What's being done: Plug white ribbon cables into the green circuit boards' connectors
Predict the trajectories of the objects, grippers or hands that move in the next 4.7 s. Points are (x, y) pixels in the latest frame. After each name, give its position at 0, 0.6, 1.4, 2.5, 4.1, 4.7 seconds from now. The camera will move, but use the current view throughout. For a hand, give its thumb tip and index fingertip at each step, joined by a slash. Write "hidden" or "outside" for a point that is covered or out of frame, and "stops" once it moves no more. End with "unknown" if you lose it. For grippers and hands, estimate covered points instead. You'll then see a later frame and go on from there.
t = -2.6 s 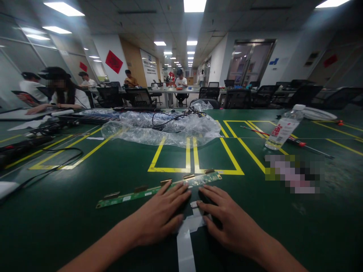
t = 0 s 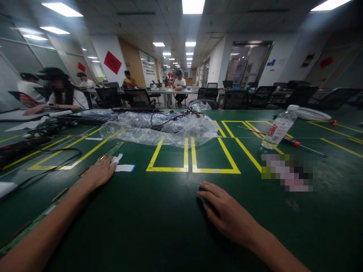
long green circuit board: (83, 184) (77, 181) (77, 181) (171, 191) stops
white ribbon cable: (127, 169) (125, 169) (178, 227) (176, 231) (177, 230) (177, 228)
right hand: (207, 207)/(195, 193) (207, 207)/(195, 194) (203, 215)/(190, 199) (200, 217)/(190, 204) (205, 214)/(192, 201) (204, 214)/(192, 199)

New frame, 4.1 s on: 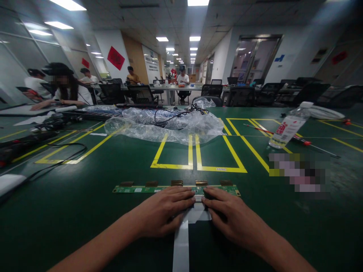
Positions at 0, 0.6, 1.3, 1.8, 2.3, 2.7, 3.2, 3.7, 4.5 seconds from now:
long green circuit board: (176, 190) (176, 189) (118, 183) (74, 175) (74, 175) (74, 175) (79, 175) (115, 168) (176, 185)
white ribbon cable: (183, 228) (182, 226) (154, 175) (116, 160) (144, 175) (183, 221) (183, 223) (183, 222) (182, 225)
left hand: (181, 217)/(199, 201) (181, 214)/(199, 200) (152, 169)/(154, 160) (112, 156)/(108, 154) (145, 166)/(147, 157) (182, 199)/(186, 181) (122, 159)/(114, 155) (150, 168)/(148, 159) (179, 215)/(198, 201)
right hand: (211, 213)/(198, 200) (211, 213)/(198, 198) (211, 206)/(200, 187) (213, 209)/(201, 190) (213, 206)/(202, 189) (209, 218)/(194, 200) (209, 217)/(198, 196) stops

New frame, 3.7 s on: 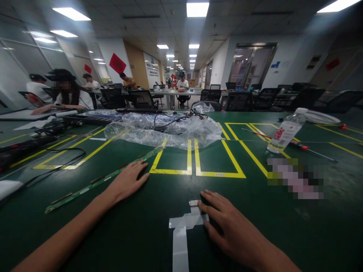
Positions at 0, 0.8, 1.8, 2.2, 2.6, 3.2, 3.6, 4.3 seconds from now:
long green circuit board: (113, 175) (174, 192) (173, 192) (174, 191) (174, 192) (171, 191) (163, 192) hidden
white ribbon cable: (181, 230) (180, 233) (177, 232) (176, 230) (174, 232) (177, 228) (178, 225) hidden
left hand: (149, 174)/(147, 164) (177, 222)/(196, 208) (176, 221)/(192, 206) (174, 219)/(191, 206) (172, 220)/(191, 205) (173, 218)/(192, 203) (180, 213)/(191, 192) unknown
right hand: (207, 225)/(196, 204) (207, 225)/(196, 204) (210, 220)/(196, 204) (209, 220)/(196, 206) (209, 222)/(196, 206) (209, 218)/(196, 191) (208, 215)/(198, 188) unknown

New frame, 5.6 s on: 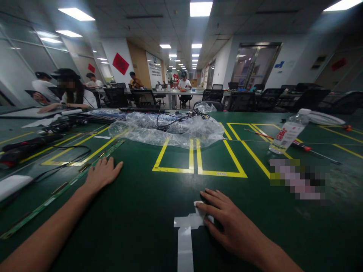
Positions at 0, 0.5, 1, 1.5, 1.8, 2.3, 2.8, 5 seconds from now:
long green circuit board: (79, 177) (89, 175) (172, 181) (184, 187) (184, 186) (180, 188) (180, 188) hidden
left hand: (123, 161)/(114, 158) (132, 163)/(128, 158) (182, 215)/(193, 195) (186, 227)/(202, 209) (183, 225)/(200, 205) (182, 224)/(198, 206) (179, 223)/(195, 204) unknown
right hand: (208, 223)/(195, 204) (209, 219)/(196, 205) (207, 220)/(196, 205) (208, 222)/(194, 203) (208, 223)/(194, 203) (212, 218)/(198, 206) (212, 219)/(197, 206) (214, 207)/(203, 188)

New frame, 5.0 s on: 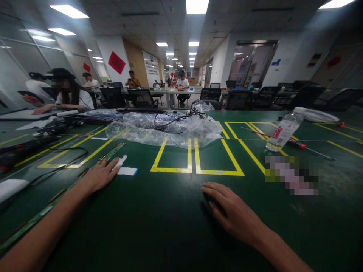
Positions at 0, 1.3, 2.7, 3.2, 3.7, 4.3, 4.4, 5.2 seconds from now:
long green circuit board: hidden (84, 181) (177, 194) (177, 195) (176, 196) (176, 195) (176, 195) (81, 184)
white ribbon cable: hidden (183, 235) (188, 235) (186, 235) (186, 235) (188, 233) (185, 233) (123, 169)
right hand: (212, 206)/(201, 188) (210, 221)/(195, 210) (213, 214)/(200, 206) (215, 215)/(201, 209) (217, 215)/(203, 212) (219, 216)/(203, 211) (218, 217)/(200, 205) (214, 211)/(202, 190)

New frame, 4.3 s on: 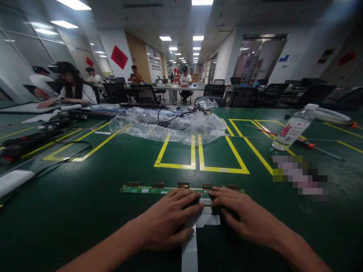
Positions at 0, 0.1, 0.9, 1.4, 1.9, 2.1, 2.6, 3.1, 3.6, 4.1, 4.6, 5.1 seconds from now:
long green circuit board: (182, 191) (181, 191) (85, 177) (87, 175) (87, 175) (87, 175) (90, 176) (174, 184) (176, 188) (176, 191) (177, 195) (176, 188)
white ribbon cable: (192, 230) (190, 229) (127, 163) (130, 165) (187, 224) (185, 222) (185, 222) (187, 224) (186, 223) (183, 226) (183, 224) (185, 221)
left hand: (190, 231)/(207, 206) (190, 231)/(209, 206) (126, 161)/(123, 155) (130, 162)/(124, 155) (189, 219)/(199, 192) (149, 167)/(144, 155) (131, 160)/(123, 153) (190, 223)/(201, 193) (182, 220)/(200, 202) (183, 217)/(199, 202) (181, 216)/(197, 201) (182, 214)/(199, 198)
right hand: (224, 214)/(208, 208) (224, 215)/(205, 202) (220, 208)/(207, 187) (219, 208)/(206, 188) (215, 219)/(198, 200) (215, 221)/(198, 202) (216, 218)/(201, 204) (214, 218)/(201, 206) (214, 218)/(200, 203) (216, 213)/(201, 203) (216, 212)/(203, 203) (217, 214)/(201, 198)

